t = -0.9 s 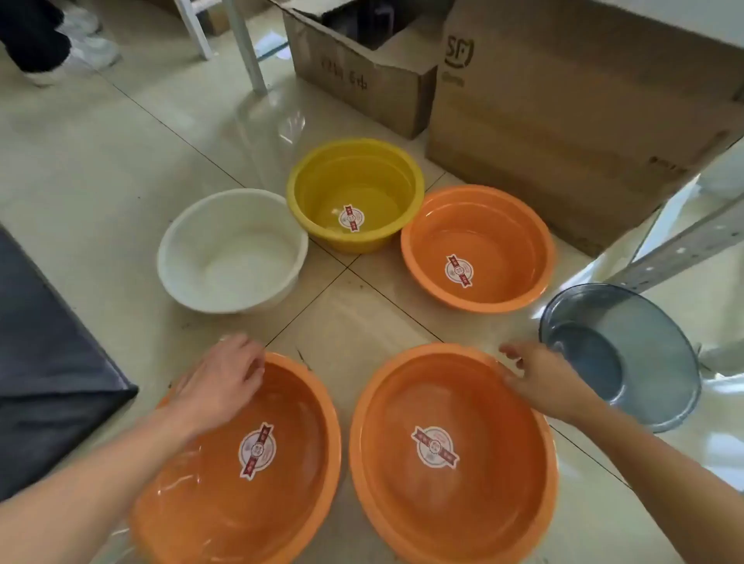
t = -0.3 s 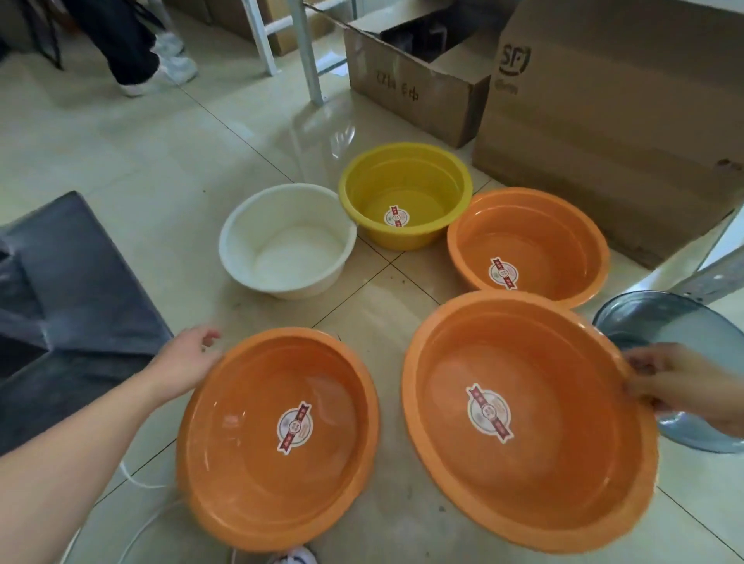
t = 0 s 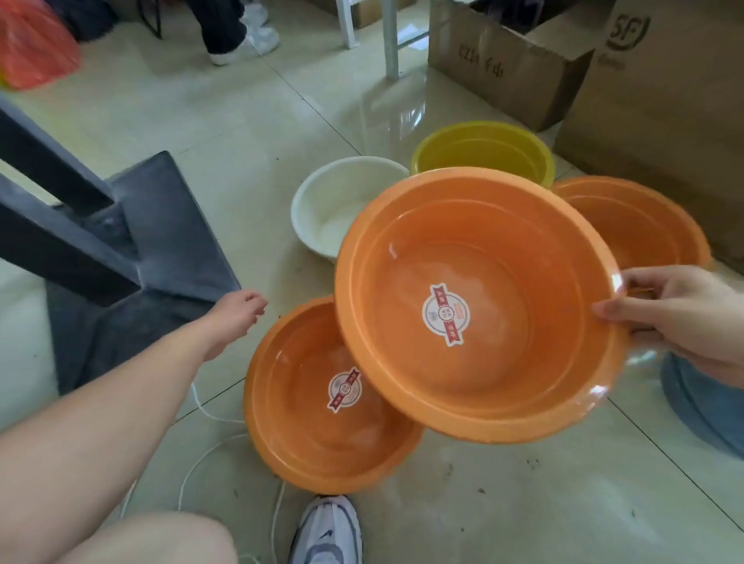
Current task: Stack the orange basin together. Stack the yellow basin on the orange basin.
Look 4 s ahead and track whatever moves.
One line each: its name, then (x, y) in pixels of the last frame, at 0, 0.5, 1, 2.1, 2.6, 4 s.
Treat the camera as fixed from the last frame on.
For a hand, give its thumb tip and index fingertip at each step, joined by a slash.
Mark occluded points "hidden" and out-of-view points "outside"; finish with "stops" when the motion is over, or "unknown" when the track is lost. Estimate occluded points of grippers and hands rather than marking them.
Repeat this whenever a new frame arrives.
orange plastic basin: (480, 305) (333, 389) (345, 392) (487, 338) hidden hidden
orange plastic basin: (639, 227) (639, 227) (639, 227) (716, 182) (516, 318) (498, 337)
yellow plastic basin: (482, 154) (482, 154) (482, 154) (482, 154) (482, 154) (500, 152)
left hand: (267, 303)/(272, 308) (223, 326)/(240, 364) (269, 371)/(285, 365) (414, 330)/(416, 316) (409, 313)/(430, 329) (475, 149)/(472, 149)
right hand: (594, 317)/(581, 299) (422, 375)/(422, 368) (419, 381)/(436, 354) (718, 288)/(719, 271) (595, 380)/(582, 371) (569, 368)/(566, 367)

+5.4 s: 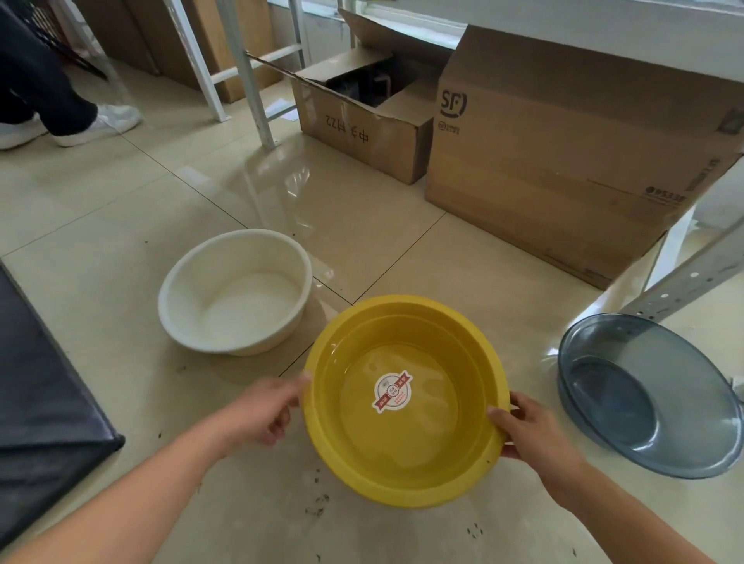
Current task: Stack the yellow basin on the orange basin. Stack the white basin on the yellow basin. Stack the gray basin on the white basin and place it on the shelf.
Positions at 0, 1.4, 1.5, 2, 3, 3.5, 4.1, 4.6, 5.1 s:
yellow plastic basin: (405, 399) hidden hidden hidden hidden hidden hidden (428, 413) outside
white plastic basin: (236, 291) (419, 396) (416, 393) (409, 396) (386, 472) (400, 398) (406, 398) (438, 299) outside
translucent gray basin: (649, 394) (649, 394) (649, 394) (649, 394) (419, 338) (405, 388) (407, 393) (441, 287) outside
left hand: (310, 372)/(300, 405) (311, 376)/(333, 379) (314, 377)/(335, 382) (329, 372)/(306, 391) (303, 369)/(322, 385) (294, 355)/(324, 376) (310, 397)/(331, 407) (316, 286)/(344, 283) outside
right hand: (491, 409)/(493, 396) (555, 357)/(519, 360) (523, 375)/(511, 365) (510, 399)/(497, 389) (517, 372)/(504, 368) (486, 385)/(490, 368) (497, 425)/(478, 441) (574, 323)/(535, 330) outside

